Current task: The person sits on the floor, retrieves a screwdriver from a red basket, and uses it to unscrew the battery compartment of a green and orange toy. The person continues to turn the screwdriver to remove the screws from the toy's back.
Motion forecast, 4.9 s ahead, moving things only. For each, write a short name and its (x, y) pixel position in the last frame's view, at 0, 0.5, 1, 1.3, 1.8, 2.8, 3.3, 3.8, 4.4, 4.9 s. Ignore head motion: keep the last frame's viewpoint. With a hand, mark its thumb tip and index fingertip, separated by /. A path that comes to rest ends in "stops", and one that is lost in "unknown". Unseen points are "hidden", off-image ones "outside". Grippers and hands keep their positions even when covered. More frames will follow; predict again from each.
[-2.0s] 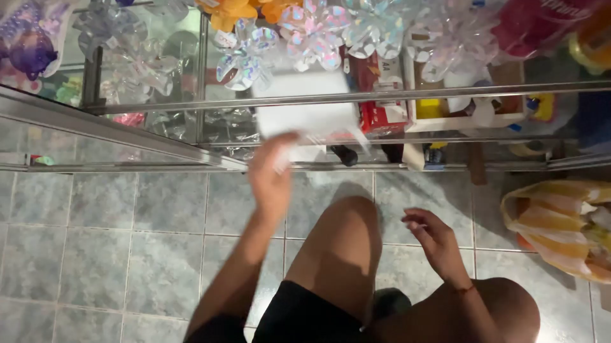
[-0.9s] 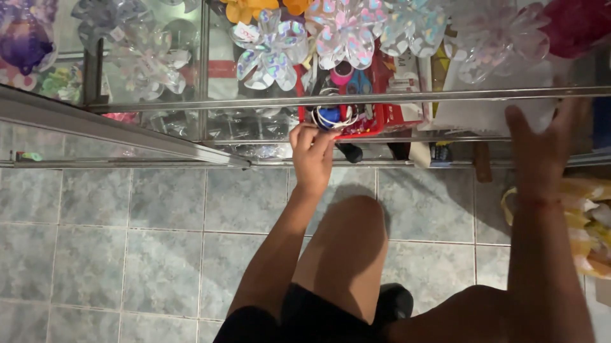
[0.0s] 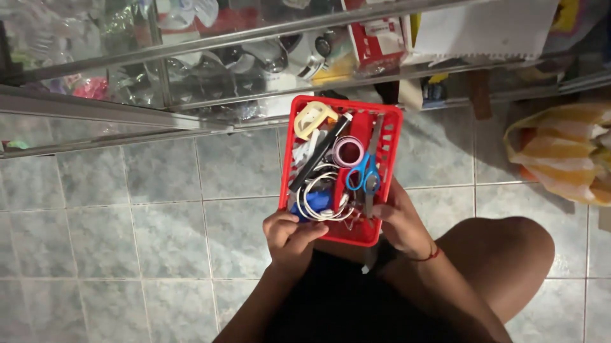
red plastic basket: (341, 170) (374, 180) (368, 191) (381, 180) (368, 183) (364, 181) (364, 182) (351, 190) (347, 186) (352, 179)
bunch of red stapler, blue scissors, pink ribbon and marker: (350, 157) (350, 157) (379, 200) (385, 198) (374, 199) (352, 201) (330, 186) (284, 178) (300, 185) (339, 196)
left hand: (322, 219)/(328, 227) (346, 232)/(343, 238) (354, 212)/(362, 187) (363, 219)/(373, 199) (384, 234)/(370, 172) (362, 210)/(352, 178) (327, 182)/(323, 157) (276, 172)/(292, 145) (296, 178)/(307, 166) (339, 187)/(322, 153)
right hand: (373, 212)/(367, 173) (398, 230)/(389, 188) (389, 231)/(396, 185) (391, 219)/(394, 188) (381, 223)/(391, 197) (377, 223)/(387, 183) (380, 224)/(382, 186) (376, 230)/(374, 192) (371, 225)/(367, 185) (372, 219)/(369, 181)

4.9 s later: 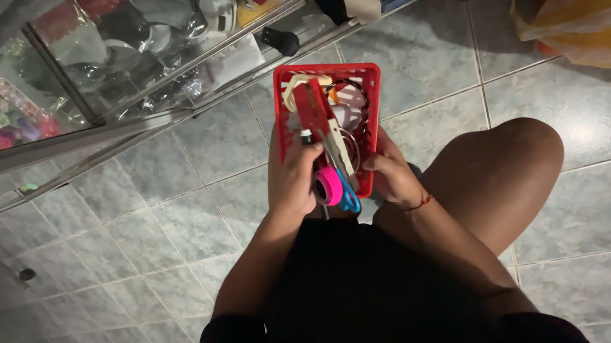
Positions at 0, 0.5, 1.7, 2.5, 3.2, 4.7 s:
red plastic basket: (329, 131) (323, 133) (348, 122) (309, 153) stops
bunch of red stapler, blue scissors, pink ribbon and marker: (325, 152) (274, 152) (368, 147) (301, 164) (273, 164) (277, 164)
coiled white cable: (347, 151) (329, 151) (291, 156) (291, 156) (291, 156) (308, 171)
left hand: (319, 143)/(293, 112) (265, 142)/(266, 131) (373, 148)/(353, 110) (298, 164)/(274, 137) (257, 157)/(253, 142) (266, 161)/(255, 140)
right hand: (365, 167)/(353, 125) (361, 172)/(350, 129) (381, 164)/(372, 130) (350, 170)/(366, 116) (304, 156)/(308, 158) (313, 173)/(309, 182)

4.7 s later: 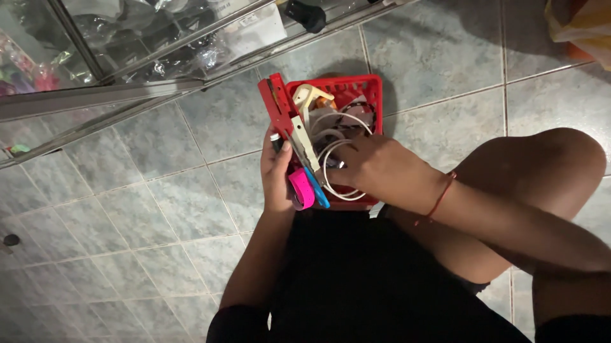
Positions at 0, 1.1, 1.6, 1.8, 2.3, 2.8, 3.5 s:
red plastic basket: (334, 141) (334, 141) (340, 141) (335, 145) (262, 93) outside outside
bunch of red stapler, blue scissors, pink ribbon and marker: (296, 148) (342, 137) (348, 124) outside stops
coiled white cable: (344, 162) (368, 129) stops
left hand: (289, 145)/(278, 121) (347, 147)/(323, 112) (347, 139)/(333, 106) (301, 151)/(279, 128) (232, 118)/(242, 116) (176, 16)/(188, 19) outside
right hand: (340, 162)/(335, 171) (492, 95)/(468, 90) (360, 153)/(370, 135) (371, 154)/(368, 125) (305, 86)/(308, 41) outside (305, 23)/outside

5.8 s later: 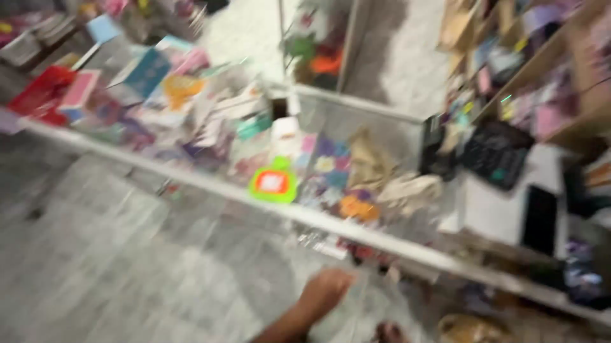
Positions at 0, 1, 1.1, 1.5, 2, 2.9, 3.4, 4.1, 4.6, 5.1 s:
yellow and black screwdriver: hidden (241, 246) (232, 243) (221, 241) (218, 239) (224, 250) (222, 253) (217, 259) (225, 258) hidden
green and orange toy: (273, 182) (243, 266) (244, 262) (241, 264) (245, 262) (243, 261) stops
left hand: (343, 282)/(344, 279) (237, 285)/(211, 253) (236, 284)/(214, 249) (237, 283)/(226, 252) (241, 282)/(235, 250) (239, 282)/(235, 252) (234, 282)/(232, 250) (233, 284)/(232, 252) (233, 284)/(232, 251) (236, 288)/(231, 252)
right hand: (390, 322)/(381, 330) (235, 242)/(238, 243) (228, 242)/(229, 243) (216, 239)/(218, 238) (211, 234)/(218, 235) (213, 249)/(219, 243) (211, 251)/(218, 246) (207, 261)/(207, 255) (217, 260)/(218, 261) (229, 262)/(240, 265)

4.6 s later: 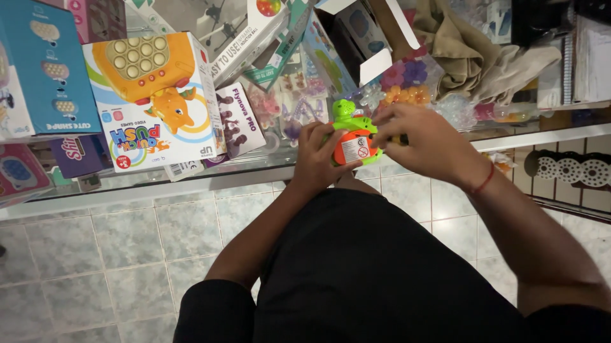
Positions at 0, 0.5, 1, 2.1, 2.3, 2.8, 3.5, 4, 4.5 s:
yellow and black screwdriver: (394, 140) hidden hidden (425, 164) (423, 162) (428, 140) outside outside outside
green and orange toy: (353, 141) (354, 142) (353, 140) (365, 139) (364, 138) (365, 141) (594, 125) outside outside
left hand: (363, 163)/(346, 130) (364, 166)/(348, 131) (365, 163)/(348, 131) (364, 160)/(362, 131) (365, 157)/(362, 131) (368, 166)/(355, 135) (585, 164)/(599, 115) (610, 172)/outside outside
right hand: (385, 144)/(378, 145) (382, 142)/(391, 142) (398, 142)/(390, 149) (424, 174)/(423, 156) (421, 168)/(421, 153) (440, 154)/(431, 137) outside outside outside

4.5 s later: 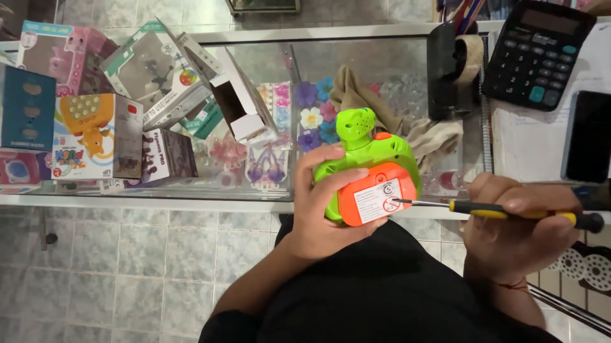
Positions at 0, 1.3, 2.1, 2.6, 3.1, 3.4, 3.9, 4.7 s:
yellow and black screwdriver: (492, 210) (477, 247) (465, 255) (462, 253) (449, 240) (450, 243) (422, 222) (392, 211)
green and orange toy: (367, 176) (372, 178) (373, 180) (374, 180) (365, 174) (365, 173) (340, 171) (331, 171)
left hand: (382, 215)/(363, 174) (386, 212)/(373, 187) (383, 215)/(374, 192) (384, 213)/(375, 190) (379, 213)/(365, 179) (376, 210)/(371, 184) (351, 204)/(349, 180) (337, 193)/(340, 187)
right hand: (568, 232)/(515, 210) (498, 273)/(484, 252) (484, 295)/(468, 268) (482, 294)/(467, 269) (462, 267)/(452, 252) (457, 261)/(447, 256) (437, 251)/(418, 245) (402, 221)/(380, 212)

